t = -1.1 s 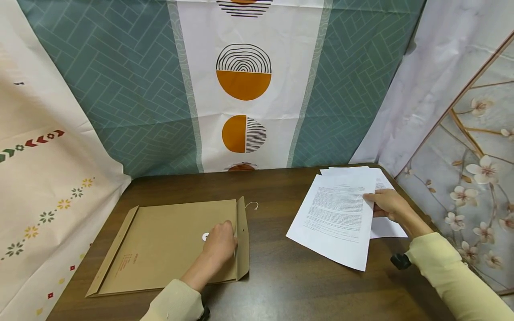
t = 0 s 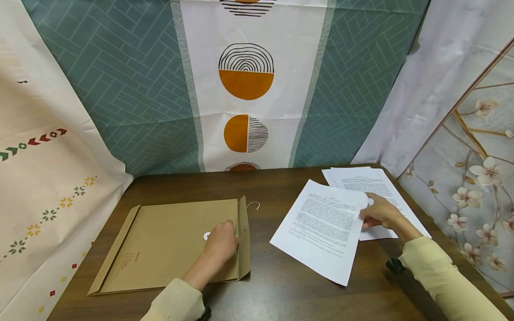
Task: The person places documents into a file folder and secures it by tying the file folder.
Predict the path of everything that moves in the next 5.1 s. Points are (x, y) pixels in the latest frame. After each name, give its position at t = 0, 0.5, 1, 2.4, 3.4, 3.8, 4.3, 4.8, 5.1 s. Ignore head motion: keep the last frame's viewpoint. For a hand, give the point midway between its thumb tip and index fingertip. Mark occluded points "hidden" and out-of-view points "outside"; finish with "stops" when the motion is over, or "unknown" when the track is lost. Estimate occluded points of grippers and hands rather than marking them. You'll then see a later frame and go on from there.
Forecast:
white printed sheet: (323, 226) (320, 229) (316, 206) (304, 187) (293, 200) (292, 199) (280, 198) (279, 197) (277, 202)
right hand: (361, 206) (360, 211) (357, 211) (353, 185) (339, 186) (338, 184) (323, 187) (321, 189) (317, 195)

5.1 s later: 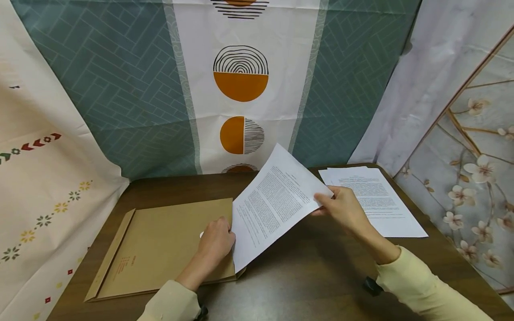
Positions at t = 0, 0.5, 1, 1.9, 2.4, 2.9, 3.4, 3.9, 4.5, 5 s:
white printed sheet: (273, 203) (272, 200) (272, 203) (258, 230) (240, 235) (239, 235) (240, 232) (240, 233) (241, 238) (237, 239)
right hand: (313, 195) (311, 196) (310, 194) (294, 230) (280, 241) (259, 236) (245, 230) (242, 232) (245, 241) (238, 244)

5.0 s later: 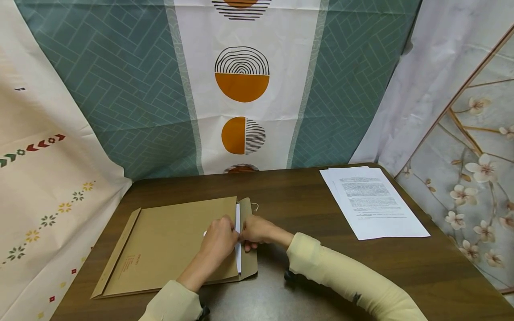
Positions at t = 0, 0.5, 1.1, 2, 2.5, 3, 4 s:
right hand: (239, 244) (239, 240) (266, 226) (371, 178) (386, 187) (384, 191) (388, 188)

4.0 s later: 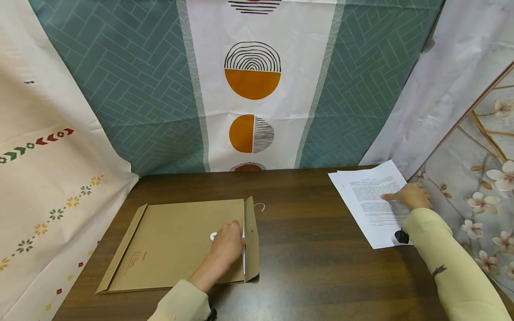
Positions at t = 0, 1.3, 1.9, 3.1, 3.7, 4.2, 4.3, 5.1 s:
white printed sheet: (381, 203) (381, 203) (348, 211) (328, 218) (327, 194) (310, 206) (306, 210) (309, 215)
right hand: (401, 192) (393, 187) (369, 202) (349, 202) (354, 183) (337, 194) (334, 197) (335, 198)

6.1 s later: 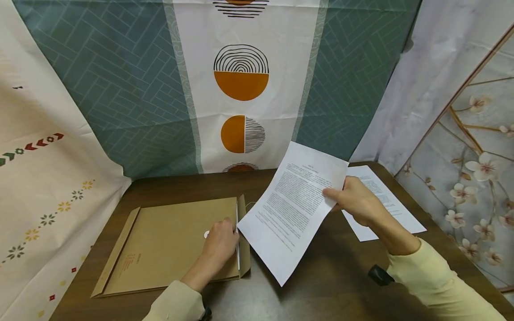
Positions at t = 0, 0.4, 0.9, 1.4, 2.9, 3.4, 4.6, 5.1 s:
white printed sheet: (293, 207) (288, 206) (274, 198) (270, 205) (263, 220) (250, 226) (241, 231) (241, 233)
right hand: (318, 189) (310, 187) (298, 193) (290, 207) (293, 214) (280, 226) (246, 234) (243, 239)

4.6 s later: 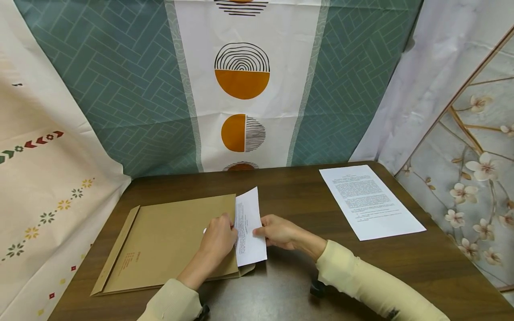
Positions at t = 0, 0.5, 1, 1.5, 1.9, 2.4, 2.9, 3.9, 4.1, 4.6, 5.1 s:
right hand: (246, 233) (243, 238) (245, 239) (237, 238) (237, 236) (259, 228) (307, 200) (380, 184) (378, 190) stops

